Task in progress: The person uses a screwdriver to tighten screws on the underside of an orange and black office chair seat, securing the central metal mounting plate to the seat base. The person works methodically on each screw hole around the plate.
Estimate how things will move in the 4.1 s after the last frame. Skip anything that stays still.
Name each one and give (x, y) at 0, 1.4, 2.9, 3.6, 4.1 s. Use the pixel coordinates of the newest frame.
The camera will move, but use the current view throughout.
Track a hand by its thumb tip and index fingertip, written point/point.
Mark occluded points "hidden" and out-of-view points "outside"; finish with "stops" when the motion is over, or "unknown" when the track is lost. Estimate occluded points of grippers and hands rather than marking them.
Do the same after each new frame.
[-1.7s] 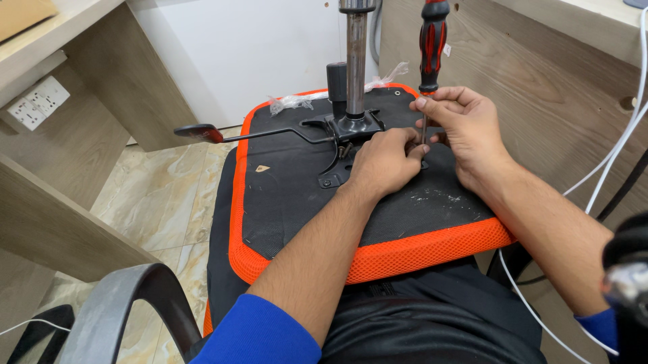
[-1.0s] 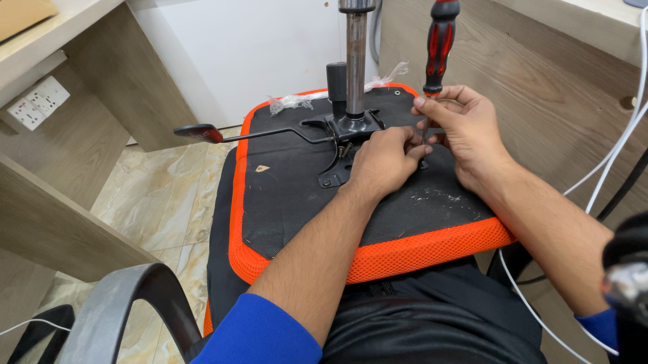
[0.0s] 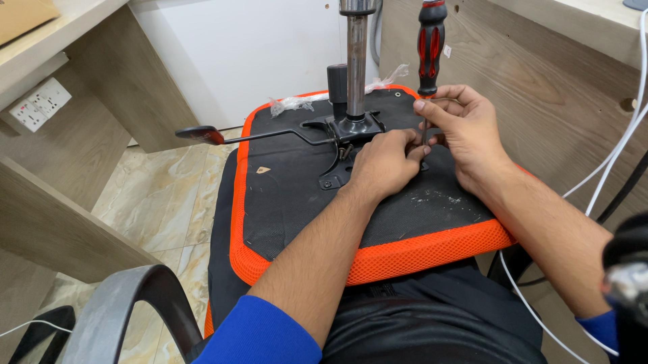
right hand: (419, 105)/(431, 96) (417, 106)/(432, 95) (420, 104)/(430, 100) (419, 108)/(428, 102) (425, 97)/(440, 87)

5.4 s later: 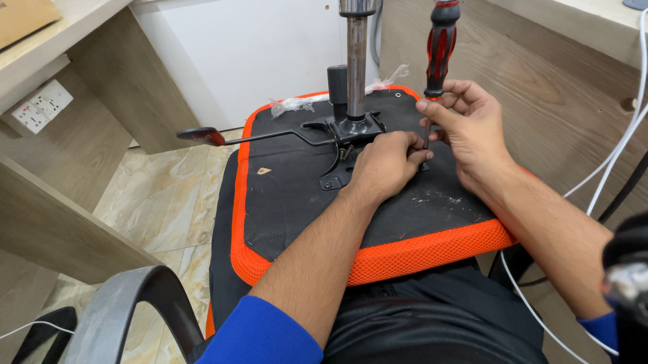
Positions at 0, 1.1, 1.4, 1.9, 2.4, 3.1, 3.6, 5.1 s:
red and black screwdriver: (436, 74) (451, 73) (448, 75) (451, 75) (466, 68) (460, 73) (456, 78) (468, 75)
left hand: (433, 155)/(422, 155) (436, 163)/(415, 157) (432, 159)/(421, 158) (427, 158)/(421, 159) (434, 159)/(417, 159) (375, 96)/(379, 115) (390, 138)/(383, 144) (377, 159)/(386, 129)
right hand: (422, 105)/(435, 90) (427, 100)/(443, 84) (426, 99)/(439, 88) (427, 99)/(441, 85) (440, 91)/(459, 82) (442, 98)/(461, 86) (438, 102)/(459, 88) (450, 96)/(469, 86)

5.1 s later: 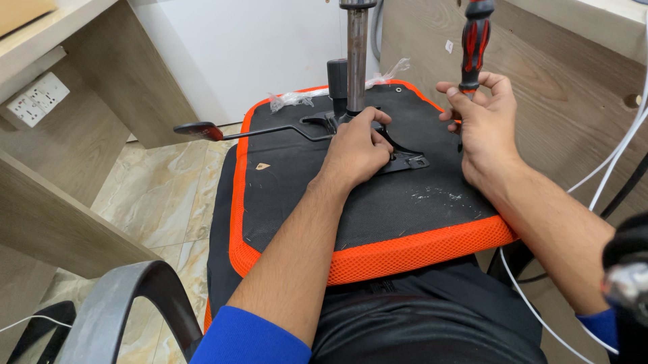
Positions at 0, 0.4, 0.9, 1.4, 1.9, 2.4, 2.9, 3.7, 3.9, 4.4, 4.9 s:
red and black screwdriver: (471, 68) (475, 70) (472, 71) (471, 71) (447, 74) (476, 66) (500, 65) (459, 78) (452, 81) (508, 70) (525, 76)
orange and black chair seat with metal mount: (364, 178) (364, 178) (364, 178) (364, 178) (364, 178) (364, 178) (362, 180) (349, 181) (342, 177) (349, 171) (351, 171)
left hand: (377, 153)/(386, 123) (398, 157)/(403, 148) (396, 155)/(394, 154) (403, 159)/(397, 151) (363, 97)/(366, 107) (419, 137)/(400, 120) (434, 176)/(411, 158) (410, 173)/(380, 162) (402, 171)/(373, 163) (388, 167)/(376, 153) (384, 160)/(358, 149)
right hand: (452, 90)/(472, 79) (453, 92)/(474, 82) (451, 94)/(471, 84) (451, 93)/(472, 82) (423, 98)/(438, 89) (448, 85)/(467, 77) (473, 81)/(491, 77) (432, 103)/(447, 95) (425, 107)/(438, 101) (474, 85)/(496, 78) (489, 86)/(510, 84)

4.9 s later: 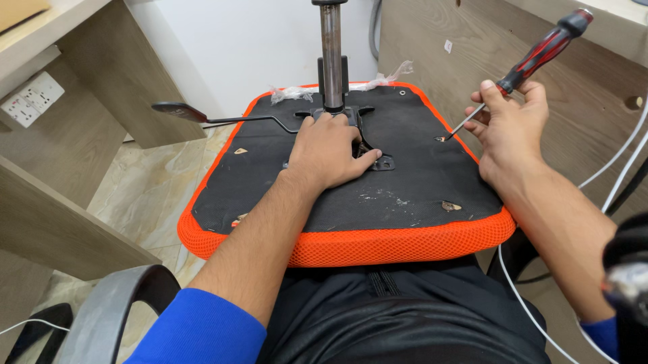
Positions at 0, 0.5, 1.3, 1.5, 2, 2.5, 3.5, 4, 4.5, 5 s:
red and black screwdriver: (520, 73) (507, 74) (503, 68) (504, 67) (436, 113) (445, 107) (475, 98) (486, 99) (490, 110) (480, 131)
small dark screw: hidden hidden (417, 119) (426, 124) hidden hidden hidden (460, 117) (459, 125) (453, 152)
left hand: (377, 158)/(352, 147) (375, 157)/(361, 146) (427, 126)/(415, 123) (435, 131)/(425, 129) (425, 135)/(414, 131) (426, 148)/(412, 126) (470, 240)/(468, 179) (474, 227)/(468, 169) (475, 226)/(464, 170) (441, 170)/(445, 153)
right hand: (484, 83)/(506, 81) (474, 87)/(494, 83) (476, 77)/(495, 66) (475, 76)/(487, 70) (410, 117)/(417, 118) (420, 114)/(432, 119) (448, 99)/(457, 106) (464, 109)/(476, 114) (477, 128)/(474, 123) (467, 143)/(469, 157)

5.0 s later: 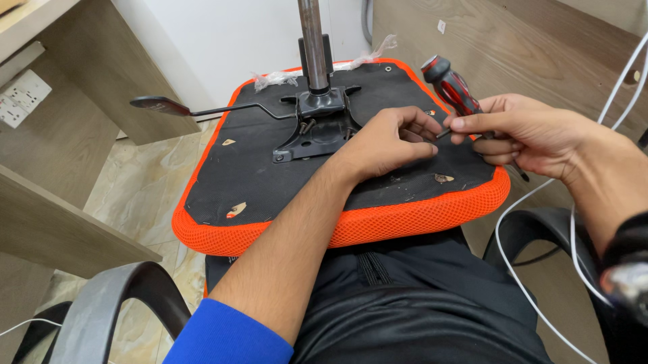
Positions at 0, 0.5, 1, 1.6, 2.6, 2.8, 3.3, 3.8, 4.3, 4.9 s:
red and black screwdriver: (470, 109) (456, 111) (467, 72) (516, 60) (494, 63) (497, 61) (496, 61) (482, 60) (481, 56) (479, 55)
left hand: (432, 152)/(436, 134) (435, 143)/(430, 132) (344, 127)/(345, 108) (373, 136)/(369, 128) stops
right hand: (457, 122)/(459, 137) (446, 122)/(443, 130) (448, 68)/(435, 69) (516, 35)/(503, 49) (467, 64)/(479, 55) (469, 62)/(481, 52) (469, 62)/(480, 53) (455, 76)/(482, 48) (452, 73)/(473, 50) (449, 72)/(459, 58)

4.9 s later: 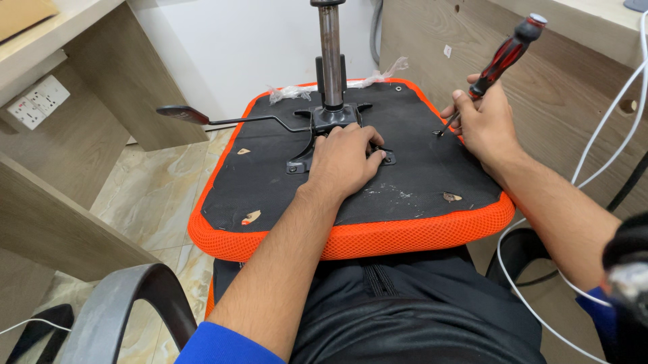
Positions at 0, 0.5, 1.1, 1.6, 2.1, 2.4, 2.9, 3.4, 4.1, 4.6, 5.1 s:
red and black screwdriver: (488, 79) (549, 64) (566, 63) (582, 67) (553, 68) (522, 74) (497, 80) (486, 79) (478, 66) (475, 62) (467, 61)
right hand: (458, 93)/(469, 80) (520, 65)/(521, 67) (541, 59)/(539, 58) (560, 60)/(556, 59) (528, 62)/(525, 63) (495, 73)/(491, 76) (468, 86)/(471, 84) (459, 88)/(462, 87) (452, 75)/(458, 86) (455, 72)/(482, 58) (447, 75)/(470, 65)

